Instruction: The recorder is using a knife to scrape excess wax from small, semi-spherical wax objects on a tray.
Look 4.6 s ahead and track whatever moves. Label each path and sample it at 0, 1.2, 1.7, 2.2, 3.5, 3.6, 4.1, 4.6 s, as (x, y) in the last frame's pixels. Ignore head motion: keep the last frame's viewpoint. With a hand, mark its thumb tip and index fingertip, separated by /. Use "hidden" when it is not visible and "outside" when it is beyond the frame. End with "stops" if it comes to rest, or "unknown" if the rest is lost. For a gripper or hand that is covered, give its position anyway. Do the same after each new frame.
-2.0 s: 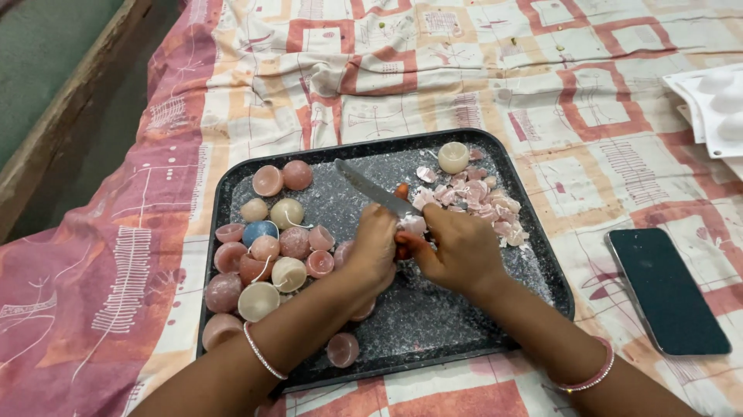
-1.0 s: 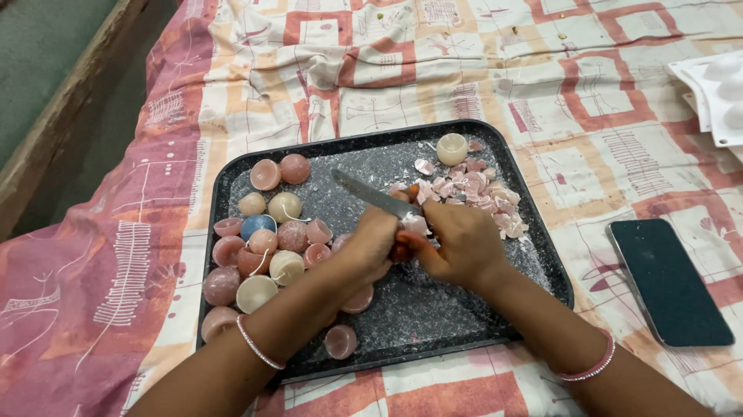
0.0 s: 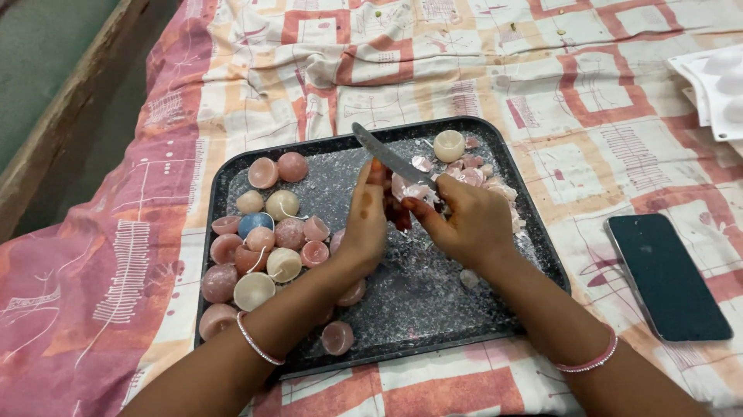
steel knife with cream handle: (420, 178) (446, 166) (456, 163) (444, 169) (458, 155) (458, 156) (457, 149) (458, 147)
pale pink wax half-sphere: (411, 190) (426, 181) (429, 181) (428, 195) (417, 174) (416, 175) (419, 181) (409, 178)
left hand: (372, 164)/(399, 173) (403, 176)/(420, 159) (422, 183)/(428, 180) (415, 187)/(422, 202) (408, 172)/(422, 163) (410, 177)/(424, 161) (422, 190)/(430, 169) (407, 177)/(420, 180)
right hand: (408, 202)/(445, 208) (424, 190)/(446, 171) (436, 179)/(446, 178) (429, 182)/(430, 188) (473, 161)/(462, 179) (472, 165)/(461, 174) (466, 164)/(462, 150) (468, 159)/(462, 145)

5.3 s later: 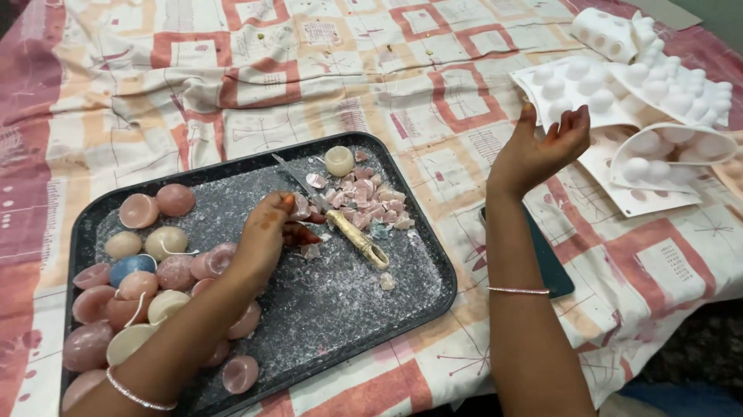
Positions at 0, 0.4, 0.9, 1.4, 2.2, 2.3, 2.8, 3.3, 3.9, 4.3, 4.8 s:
steel knife with cream handle: (330, 212) (330, 212) (334, 223) (336, 193) (336, 211) (332, 208) (340, 201) (335, 206) (338, 209) (347, 205) (353, 201)
pale pink wax half-sphere: (298, 207) (303, 214) (303, 219) (321, 216) (316, 224) (316, 222) (327, 214) (320, 219) (324, 223) (333, 209) (334, 204)
left hand: (286, 197)/(304, 208) (295, 192)/(311, 209) (284, 205)/(306, 206) (304, 198)/(322, 195) (331, 221)/(334, 217) (334, 215)/(333, 216) (337, 219)/(341, 207) (337, 225)/(334, 221) (331, 167)/(340, 167) (313, 152)/(328, 180) (323, 161)/(340, 173)
right hand: (530, 108)/(587, 106) (521, 132)/(569, 135) (332, 226)/(347, 215) (349, 205)/(350, 173) (328, 246)/(349, 208) (326, 251)/(348, 210) (332, 236)/(353, 208) (335, 242)/(352, 212) (315, 244)/(343, 221) (329, 224)/(350, 221) (328, 220)/(350, 217)

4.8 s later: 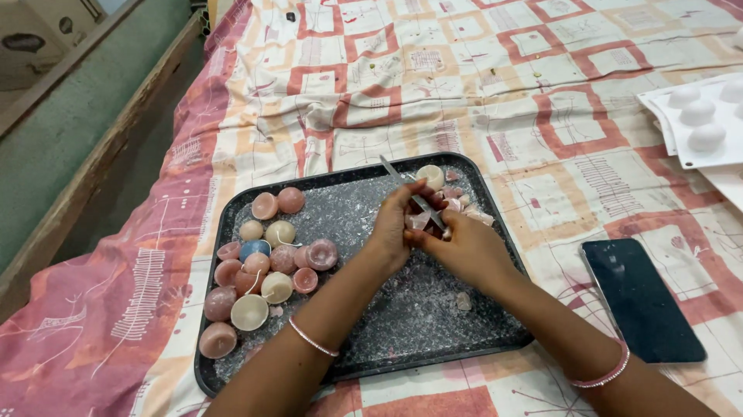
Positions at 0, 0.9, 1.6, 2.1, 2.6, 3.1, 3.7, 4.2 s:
steel knife with cream handle: (437, 219) (433, 196) (432, 208) (435, 195) (431, 195) (432, 191) (438, 204) (419, 204)
pale pink wax half-sphere: (419, 220) (437, 221) (416, 216) (425, 211) (440, 220) (437, 219) (423, 210) (418, 217)
left hand: (413, 181)/(427, 193) (445, 197)/(454, 190) (399, 176)/(426, 182) (434, 191)/(447, 182) (444, 199)/(449, 187) (447, 193)/(431, 187) (438, 180)/(435, 179) (402, 167)/(422, 190)
right hand: (412, 234)/(433, 234) (419, 229)/(449, 210) (408, 235)/(446, 218) (416, 218)/(450, 212) (422, 220)/(442, 212) (424, 217)/(442, 206) (428, 217)/(426, 212) (417, 223)/(428, 223)

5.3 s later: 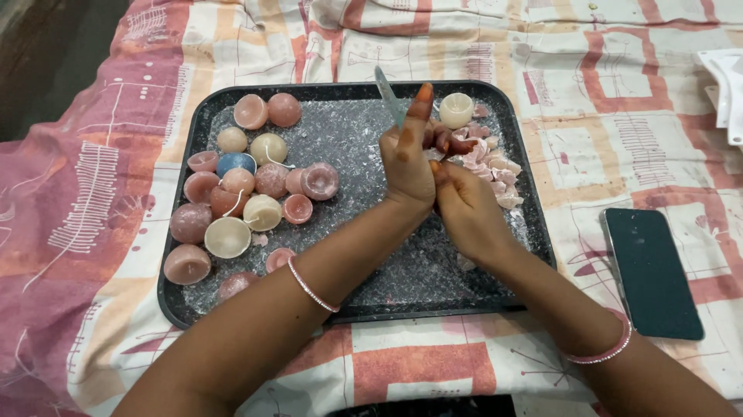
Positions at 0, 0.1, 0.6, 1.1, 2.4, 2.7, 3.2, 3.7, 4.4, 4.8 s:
steel knife with cream handle: (418, 151) (414, 153) (458, 160) (474, 134) (481, 133) (477, 136) (475, 143) (473, 141) (467, 143) (483, 133)
pale pink wax half-sphere: (432, 155) (431, 158) (439, 166) (446, 156) (467, 144) (469, 147) (471, 160) (469, 155) (472, 157) hidden
left hand: (416, 96)/(436, 132) (416, 109)/(435, 101) (431, 99)/(456, 114) (445, 105)/(455, 119) (449, 125)/(465, 122) (453, 126)/(476, 128) (465, 140)/(480, 143) (465, 128)/(467, 150) (453, 126)/(462, 131) (439, 110)/(451, 133)
right hand: (438, 168)/(427, 190) (435, 169)/(425, 198) (481, 134)/(454, 181) (452, 163)/(457, 154) (455, 157)/(481, 154) (453, 156)/(478, 166) (454, 161)/(466, 155) (454, 156)/(468, 156) (457, 161)/(476, 181) (491, 138)/(492, 154)

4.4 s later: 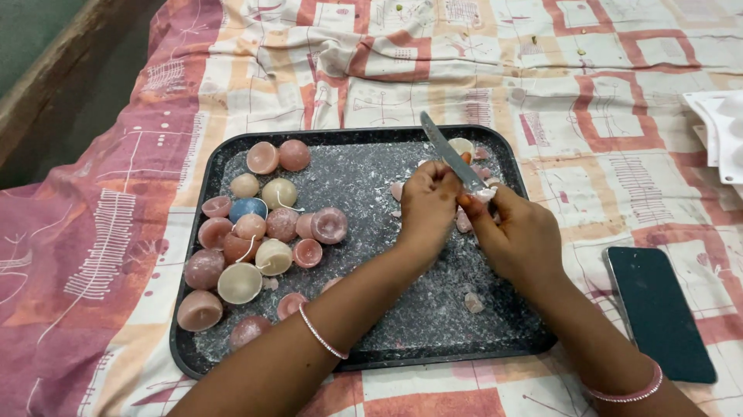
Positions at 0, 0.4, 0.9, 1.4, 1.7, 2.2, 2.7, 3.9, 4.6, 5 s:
steel knife with cream handle: (475, 182) (488, 172) (516, 166) (510, 168) (511, 159) (507, 286) (466, 302) (445, 268) (445, 261) (441, 257)
small pink wax chunk: hidden hidden hidden hidden (480, 198) (443, 264) (435, 267) (419, 235) stops
left hand: (461, 166)/(469, 170) (447, 151)/(458, 172) (478, 232)/(458, 205) (475, 212)/(464, 188) (481, 202)/(469, 194) (446, 269)/(428, 268) (429, 272)/(427, 266) (412, 240)/(415, 242) (478, 157)/(434, 146) (480, 154)/(431, 147)
right hand: (465, 199)/(483, 217) (497, 177)/(497, 191) (526, 179)/(513, 185) (515, 182)/(512, 178) (510, 176)/(511, 168) (510, 320)/(510, 261) (472, 340)/(474, 286) (446, 295)/(461, 290) (451, 299)/(466, 299) (449, 297)/(465, 297)

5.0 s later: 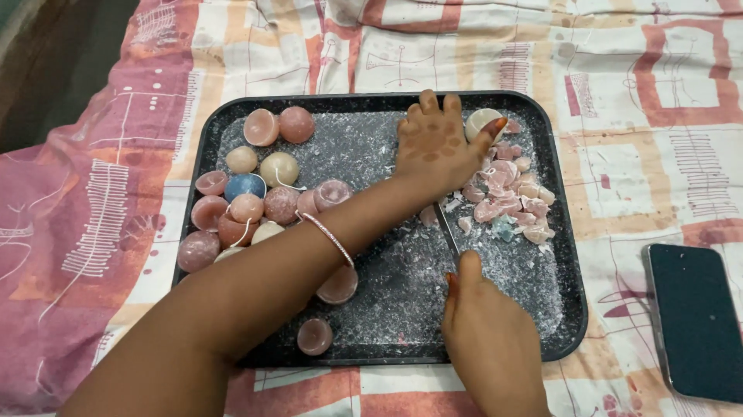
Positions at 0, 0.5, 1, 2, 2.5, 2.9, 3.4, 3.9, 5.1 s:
steel knife with cream handle: (448, 236) (447, 236) (443, 240) (464, 237) (463, 233) (439, 241) (441, 238) (437, 231) (433, 229)
small pink wax chunk: (428, 214) (428, 214) (428, 214) (417, 213) (412, 213) (422, 207) (426, 211) (420, 217) (420, 217)
left hand: (502, 124)/(449, 112) (500, 124)/(447, 106) (498, 134)/(446, 96) (493, 151)/(472, 124) (389, 209)/(409, 205) (409, 218)/(405, 203) (416, 217)/(409, 195) (482, 108)/(430, 112) (454, 113)/(418, 114)
right hand: (451, 279)/(467, 280) (451, 280)/(465, 271) (442, 275)/(458, 280) (450, 267)/(466, 267) (451, 255)/(467, 257) (435, 262)/(450, 261) (436, 265)/(454, 266) (437, 270)/(447, 264) (437, 266)/(446, 261)

